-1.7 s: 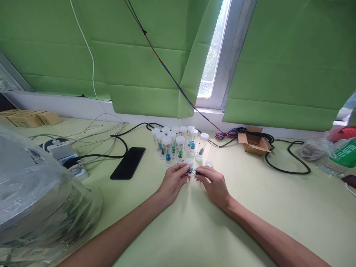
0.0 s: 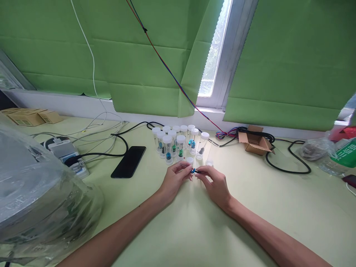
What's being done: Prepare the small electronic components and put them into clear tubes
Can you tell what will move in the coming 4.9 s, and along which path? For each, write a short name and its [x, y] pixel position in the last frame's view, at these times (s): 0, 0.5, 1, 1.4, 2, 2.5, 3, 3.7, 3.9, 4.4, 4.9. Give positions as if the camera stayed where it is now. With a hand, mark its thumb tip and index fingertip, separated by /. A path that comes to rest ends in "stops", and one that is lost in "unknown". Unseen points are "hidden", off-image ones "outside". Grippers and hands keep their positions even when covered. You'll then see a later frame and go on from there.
right hand: [198, 175]/[196, 172] [200, 174]/[195, 170] [200, 173]/[198, 170] [202, 170]/[199, 171] [200, 173]/[197, 169] [202, 169]/[204, 181] [199, 172]/[198, 168] [200, 170]/[199, 175] [198, 173]/[197, 169] [199, 173]/[198, 170] [199, 172]/[200, 180]

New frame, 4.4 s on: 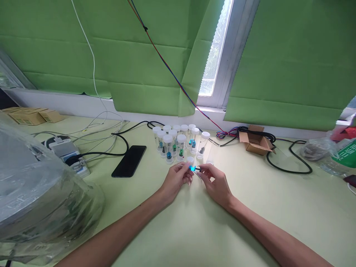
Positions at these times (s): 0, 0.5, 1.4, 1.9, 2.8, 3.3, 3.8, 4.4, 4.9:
right hand: [199, 173]/[198, 169] [199, 172]/[201, 180] [198, 173]/[198, 173] [201, 170]/[205, 182] [200, 171]/[202, 181] [199, 173]/[197, 169] [200, 170]/[202, 182] [198, 173]/[197, 172] [199, 171]/[198, 169]

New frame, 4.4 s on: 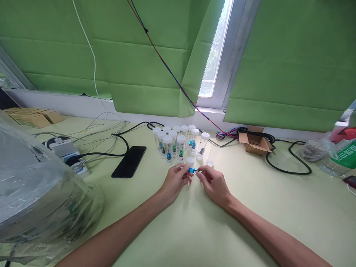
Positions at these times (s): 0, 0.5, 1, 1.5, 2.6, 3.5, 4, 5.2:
right hand: [198, 173]/[197, 173] [199, 172]/[198, 169] [198, 173]/[197, 174] [198, 174]/[197, 169] [198, 175]/[195, 173] [198, 174]/[198, 175] [197, 175]/[197, 170] [199, 172]/[201, 183]

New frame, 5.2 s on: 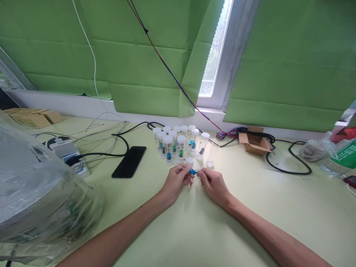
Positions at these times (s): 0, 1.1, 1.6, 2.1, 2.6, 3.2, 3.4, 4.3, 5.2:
right hand: [199, 172]/[201, 183] [197, 175]/[196, 171] [199, 172]/[199, 182] [198, 175]/[197, 173] [199, 171]/[201, 182] [199, 172]/[199, 179] [200, 171]/[201, 181] [199, 172]/[199, 179] [199, 172]/[201, 183]

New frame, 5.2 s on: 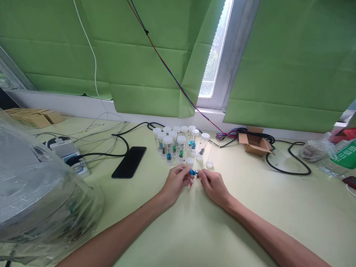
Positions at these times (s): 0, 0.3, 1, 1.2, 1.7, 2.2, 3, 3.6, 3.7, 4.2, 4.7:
right hand: [199, 172]/[201, 184] [197, 176]/[195, 172] [198, 175]/[196, 172] [198, 176]/[196, 172] [198, 174]/[197, 176] [198, 173]/[199, 181] [198, 173]/[199, 182] [198, 173]/[196, 177] [198, 173]/[198, 181] [196, 176]/[196, 172] [199, 172]/[199, 181]

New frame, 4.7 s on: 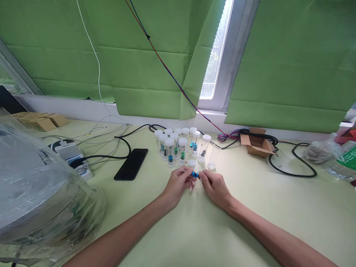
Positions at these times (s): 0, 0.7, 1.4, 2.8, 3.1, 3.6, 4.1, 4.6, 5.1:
right hand: [201, 174]/[201, 183] [199, 175]/[199, 179] [199, 176]/[198, 178] [200, 175]/[203, 186] [198, 178]/[197, 175] [200, 175]/[201, 184] [199, 175]/[200, 183] [198, 178]/[198, 175] [199, 176]/[198, 181]

